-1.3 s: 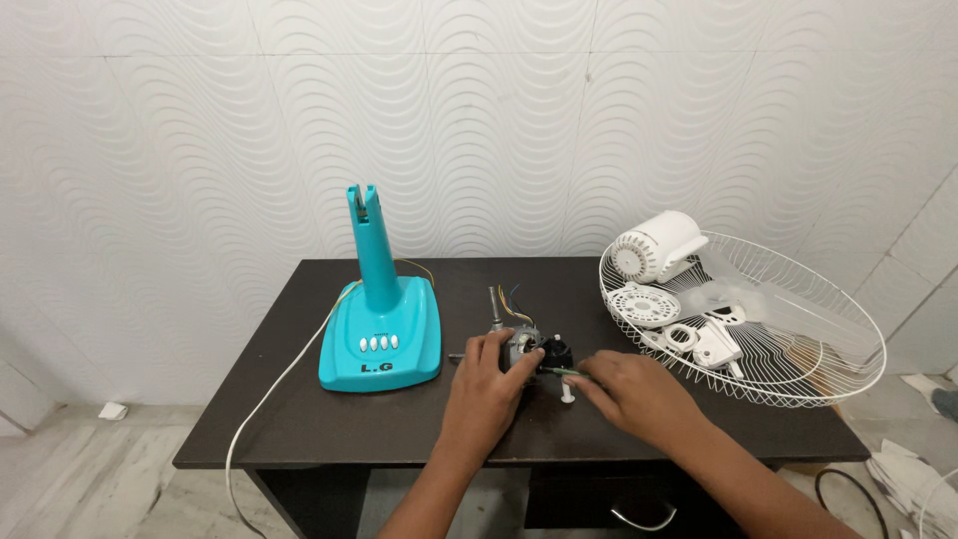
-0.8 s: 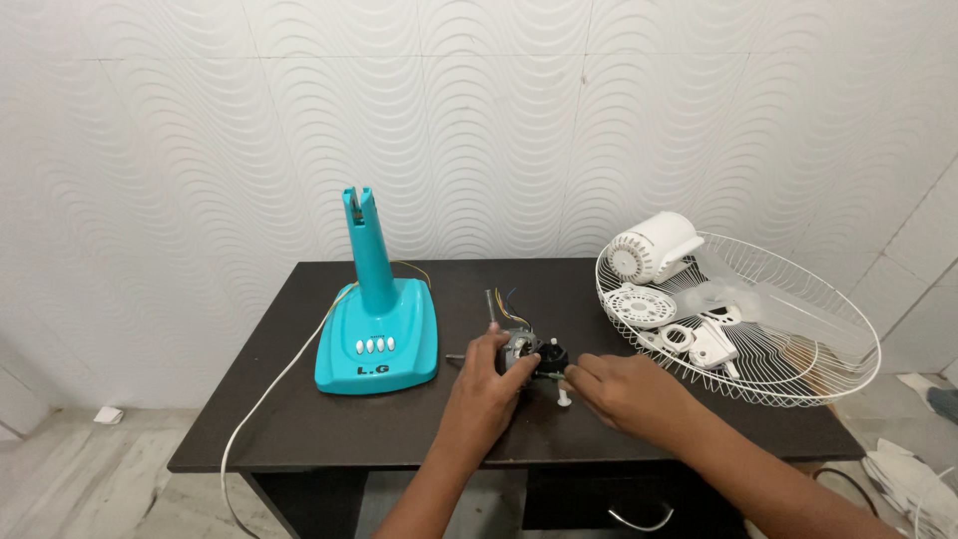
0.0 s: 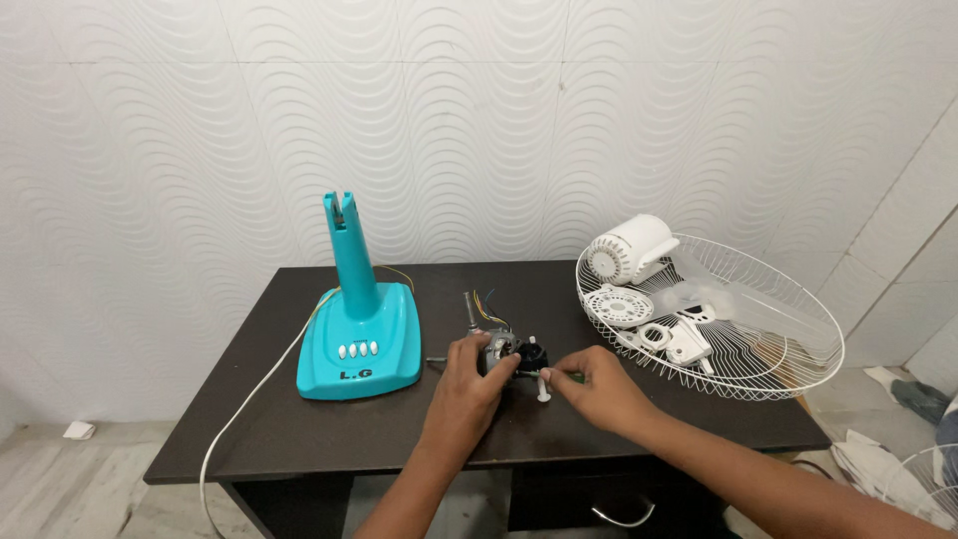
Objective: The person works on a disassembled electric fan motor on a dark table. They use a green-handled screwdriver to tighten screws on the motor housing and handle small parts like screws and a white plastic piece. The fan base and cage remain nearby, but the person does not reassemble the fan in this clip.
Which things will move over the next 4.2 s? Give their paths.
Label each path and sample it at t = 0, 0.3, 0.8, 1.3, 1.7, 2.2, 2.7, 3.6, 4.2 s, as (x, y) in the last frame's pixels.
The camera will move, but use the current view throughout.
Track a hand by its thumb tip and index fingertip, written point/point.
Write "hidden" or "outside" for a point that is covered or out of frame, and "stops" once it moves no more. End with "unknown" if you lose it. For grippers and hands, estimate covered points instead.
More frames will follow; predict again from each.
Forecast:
left hand: (497, 382)/(516, 357) (498, 391)/(515, 349) (492, 393)/(506, 338) stops
right hand: (542, 374)/(549, 386) (550, 384)/(558, 392) (556, 388)/(553, 374) (556, 387)/(548, 367) (577, 393)/(546, 363) (545, 385)/(550, 373) (545, 378)/(560, 367) (558, 379)/(559, 363) (549, 370)/(554, 368)

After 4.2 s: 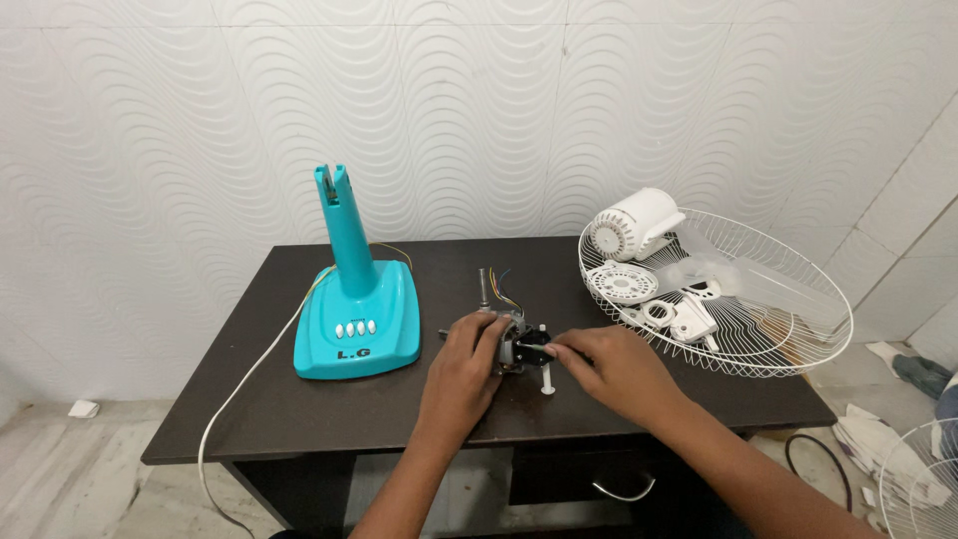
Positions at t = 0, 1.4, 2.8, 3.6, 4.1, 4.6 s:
right hand: (548, 351)/(553, 349) (552, 361)/(555, 347) (540, 346)/(544, 364) (551, 374)/(549, 360) stops

